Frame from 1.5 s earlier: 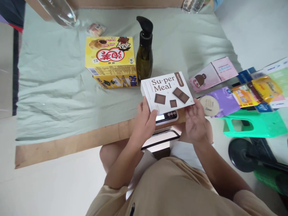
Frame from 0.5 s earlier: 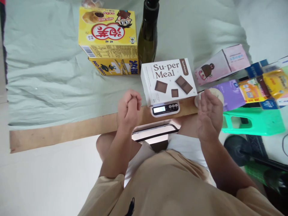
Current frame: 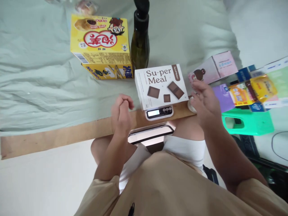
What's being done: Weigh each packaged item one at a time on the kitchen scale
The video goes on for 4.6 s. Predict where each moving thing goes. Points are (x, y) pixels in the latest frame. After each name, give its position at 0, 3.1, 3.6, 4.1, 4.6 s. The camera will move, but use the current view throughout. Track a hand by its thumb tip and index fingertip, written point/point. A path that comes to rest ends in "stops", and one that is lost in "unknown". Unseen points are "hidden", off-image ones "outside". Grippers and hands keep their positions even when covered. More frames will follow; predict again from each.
dark green pump bottle: (140, 41) (160, 27) (165, 70) (162, 76) (162, 76)
left hand: (127, 102)/(133, 103) (171, 50)/(157, 41) (165, 98)/(160, 82) (152, 109)/(150, 100) (149, 138)/(147, 132)
right hand: (188, 99)/(191, 85) (168, 46)/(156, 26) unknown

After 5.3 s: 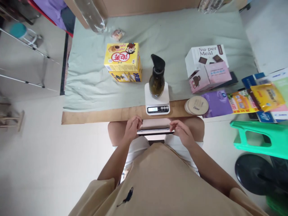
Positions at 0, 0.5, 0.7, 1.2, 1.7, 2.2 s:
dark green pump bottle: (157, 80) (156, 80) (156, 80) (158, 80) (189, 72) (197, 76)
left hand: (138, 116)/(140, 125) (161, 99)/(150, 77) (162, 95)/(152, 74) (168, 94)/(156, 78) (193, 89)/(185, 72) (198, 92)/(191, 72)
right hand: (175, 126)/(170, 126) (160, 98)/(163, 86) (159, 94)/(164, 80) (160, 95)/(165, 77) (213, 120)/(219, 103) (216, 121)/(224, 105)

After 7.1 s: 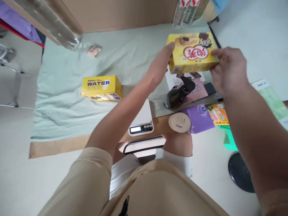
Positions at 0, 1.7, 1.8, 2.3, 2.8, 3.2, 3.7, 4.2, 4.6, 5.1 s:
yellow cream puff snack box: (193, 53) (191, 70) stops
yellow WATER box: (102, 88) (103, 89) (103, 90) (124, 100) (139, 109) stops
right hand: (218, 50)/(213, 52) (112, 99)/(111, 88) (111, 99)/(110, 89) (141, 119)/(138, 101) (152, 124)/(153, 107) (158, 133)/(158, 128) (157, 131)/(158, 135) stops

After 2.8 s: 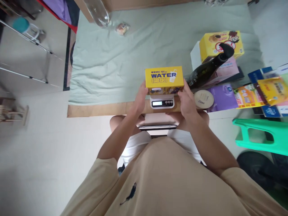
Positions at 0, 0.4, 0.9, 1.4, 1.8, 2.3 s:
left hand: (148, 85)/(153, 82) (142, 100)/(143, 102) (146, 102)/(143, 99) (144, 102)/(140, 110) (142, 102)/(139, 111) (141, 102)/(139, 110)
right hand: (176, 92)/(178, 78) (178, 105)/(178, 102) (177, 103)/(177, 108) stops

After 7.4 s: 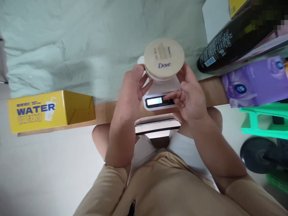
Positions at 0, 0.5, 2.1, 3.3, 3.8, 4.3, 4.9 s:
round beige Dove jar: (164, 59) (164, 61) (164, 61) (102, 104) (101, 104) (94, 109) (94, 111)
left hand: (143, 65)/(153, 69) (107, 62)/(115, 74) (163, 85)/(151, 52) (110, 119)/(94, 109) unknown
right hand: (177, 82)/(175, 60) (230, 81)/(213, 81) (182, 73)/(188, 52) (108, 115)/(108, 95) (107, 116)/(102, 97) (100, 121)/(97, 101) (96, 126)/(93, 101)

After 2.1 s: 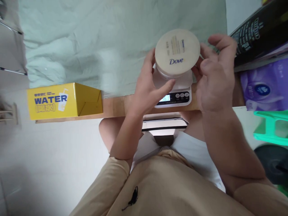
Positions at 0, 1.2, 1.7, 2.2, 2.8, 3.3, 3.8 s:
round beige Dove jar: (177, 54) (110, 98) (109, 97) (102, 102) (102, 104) hidden hidden
left hand: (174, 81)/(164, 44) (117, 113)/(102, 102) unknown
right hand: (197, 68)/(206, 44) (116, 109)/(116, 88) (114, 110)/(111, 91) (107, 114)/(105, 94) (103, 119)/(102, 94) unknown

